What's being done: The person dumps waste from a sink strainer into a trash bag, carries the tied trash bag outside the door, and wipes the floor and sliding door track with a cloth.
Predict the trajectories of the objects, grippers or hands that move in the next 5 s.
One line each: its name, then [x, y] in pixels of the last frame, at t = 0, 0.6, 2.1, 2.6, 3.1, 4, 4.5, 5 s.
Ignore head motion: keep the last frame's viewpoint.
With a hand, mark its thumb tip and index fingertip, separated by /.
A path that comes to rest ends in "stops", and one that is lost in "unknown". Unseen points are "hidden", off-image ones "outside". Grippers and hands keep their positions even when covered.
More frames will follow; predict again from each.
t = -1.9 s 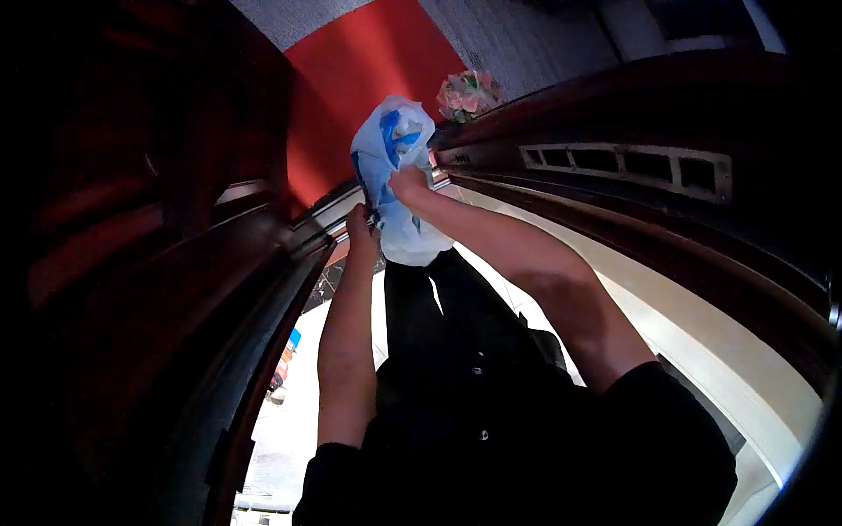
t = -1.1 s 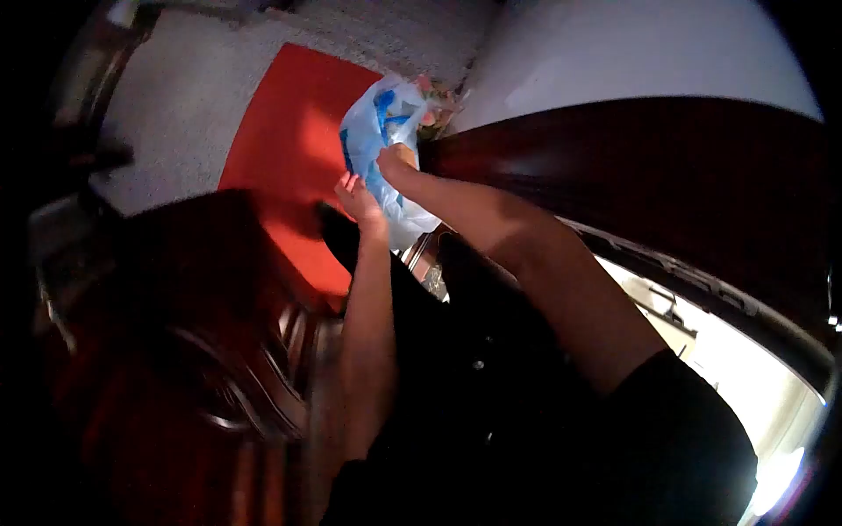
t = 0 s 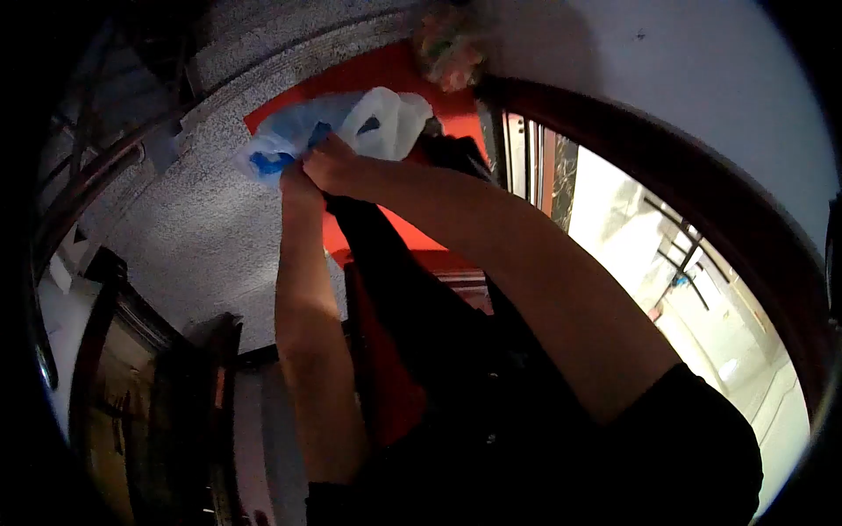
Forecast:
white and blue plastic trash bag: [305, 137] [209, 172] [199, 183] [199, 183] [199, 183] [199, 183] [199, 183] hidden
clear bag of watermelon rinds: [450, 49] [450, 49] [441, 43] [441, 51] [344, 90] [286, 149] [286, 149] hidden
left hand: [297, 154]/[304, 148] [208, 199]/[200, 194] [407, 86]/[397, 79] [423, 59]/[419, 60] [328, 109]/[332, 111] [248, 181]/[231, 167] [425, 165]/[438, 141] [681, 296]/[692, 289]
right hand: [313, 170]/[314, 165] [242, 172]/[241, 160] [457, 58]/[457, 43] [455, 50]/[460, 45] [332, 101]/[337, 100] [533, 220]/[529, 223] [532, 276]/[529, 269] [582, 292]/[578, 289]

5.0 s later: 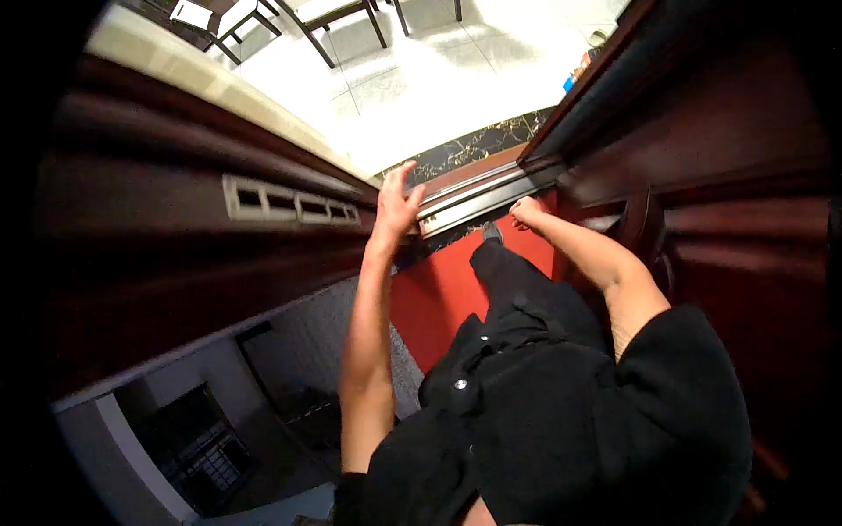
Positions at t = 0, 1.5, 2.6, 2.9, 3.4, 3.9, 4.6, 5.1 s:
left hand: [419, 190]/[408, 166] [252, 83]/[245, 92] [163, 159]/[162, 171] [155, 170]/[155, 181] [131, 184]/[131, 192] [120, 200]/[121, 207] [115, 235]/[116, 237] [109, 227]/[110, 227]
right hand: [512, 210]/[509, 217] [367, 2]/[368, 4] [206, 70]/[210, 69] [153, 114]/[154, 116] [163, 106]/[164, 108] [127, 153]/[128, 155] [129, 168]/[131, 169] [127, 181]/[128, 180]

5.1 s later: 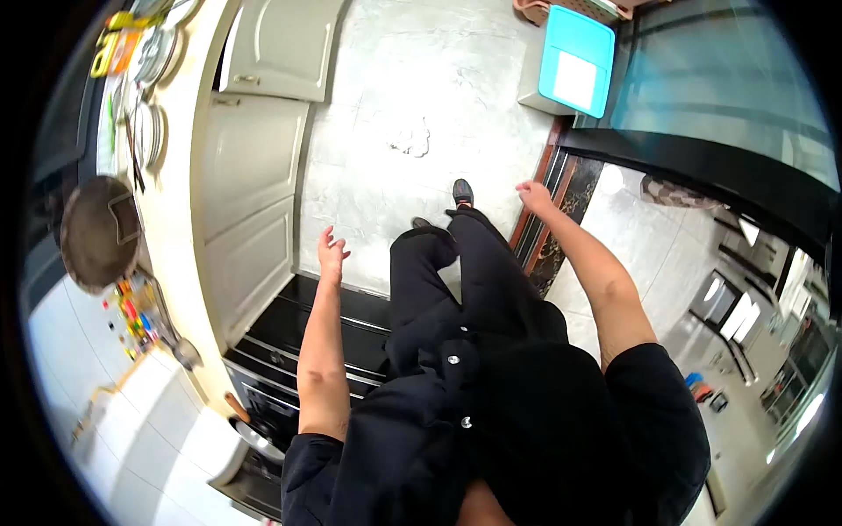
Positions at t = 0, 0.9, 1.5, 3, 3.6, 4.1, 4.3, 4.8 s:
white cleaning cloth: [412, 138] [412, 138] [413, 143] [495, 129] [524, 162] [480, 187] [531, 155] [382, 129]
left hand: [342, 240]/[331, 224] [364, 149]/[366, 144] [403, 148]/[401, 142] [419, 137]/[432, 135] [406, 150]/[416, 154] [399, 163]/[405, 166] [397, 166]/[403, 168] [391, 173]/[397, 175]
right hand: [519, 189]/[518, 186] [414, 173]/[417, 167] [418, 141]/[425, 140] [496, 123]/[522, 129] [509, 156]/[523, 159] [481, 197]/[491, 194] [523, 151]/[537, 157] [382, 144]/[377, 131]

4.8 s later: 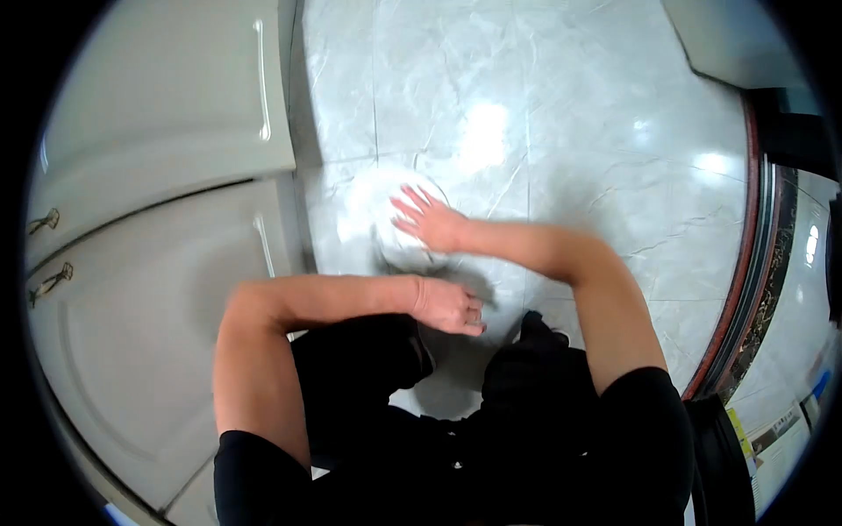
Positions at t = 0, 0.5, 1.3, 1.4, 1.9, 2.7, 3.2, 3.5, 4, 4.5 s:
white cleaning cloth: [405, 213] [721, 253] [568, 257] [645, 306] [736, 383] [778, 195] [782, 302] [796, 193] [806, 262] [800, 219]
left hand: [461, 325]/[477, 325] [497, 272]/[515, 278] [479, 292]/[512, 296] [494, 302]/[534, 305] [733, 417]/[765, 390] [762, 240]/[770, 234] [743, 240]/[750, 245] [771, 223]/[781, 224] [771, 220]/[782, 200] [770, 218]/[783, 196]
right hand: [421, 246]/[398, 220] [709, 249]/[723, 273] [571, 267]/[569, 253] [636, 311]/[640, 297] [718, 384]/[722, 372] [763, 179]/[775, 170] [763, 282]/[775, 286] [778, 174]/[786, 168] [811, 229]/[810, 244] [782, 234]/[789, 218]

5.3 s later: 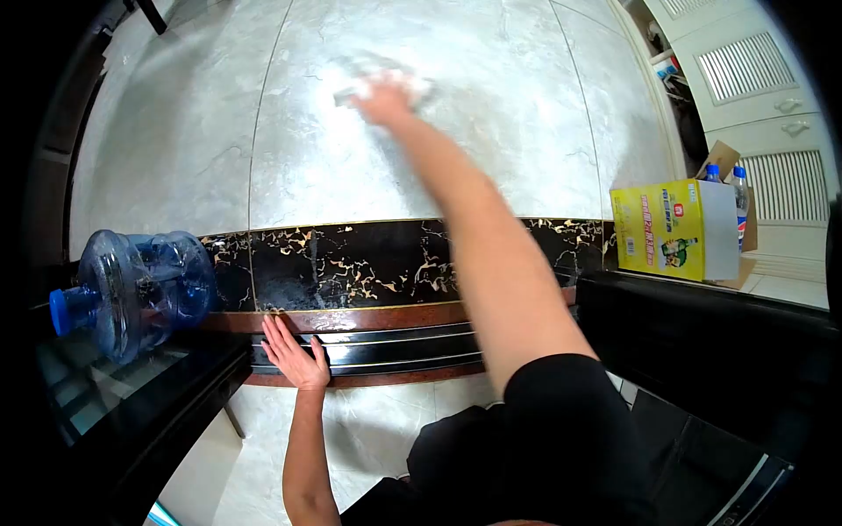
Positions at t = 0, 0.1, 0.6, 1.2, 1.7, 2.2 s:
white cleaning cloth: [384, 87] [486, 109] [415, 187] [344, 321] [561, 301] [288, 366]
left hand: [312, 338]/[276, 317] [312, 339]/[276, 318] [309, 341]/[273, 323] [349, 457]/[328, 439] [385, 479]/[362, 463] [383, 488]/[360, 479]
right hand: [345, 97]/[359, 70] [455, 98]/[485, 84] [363, 216]/[373, 187] [379, 368]/[345, 359] [520, 307]/[546, 300] [323, 386]/[305, 379]

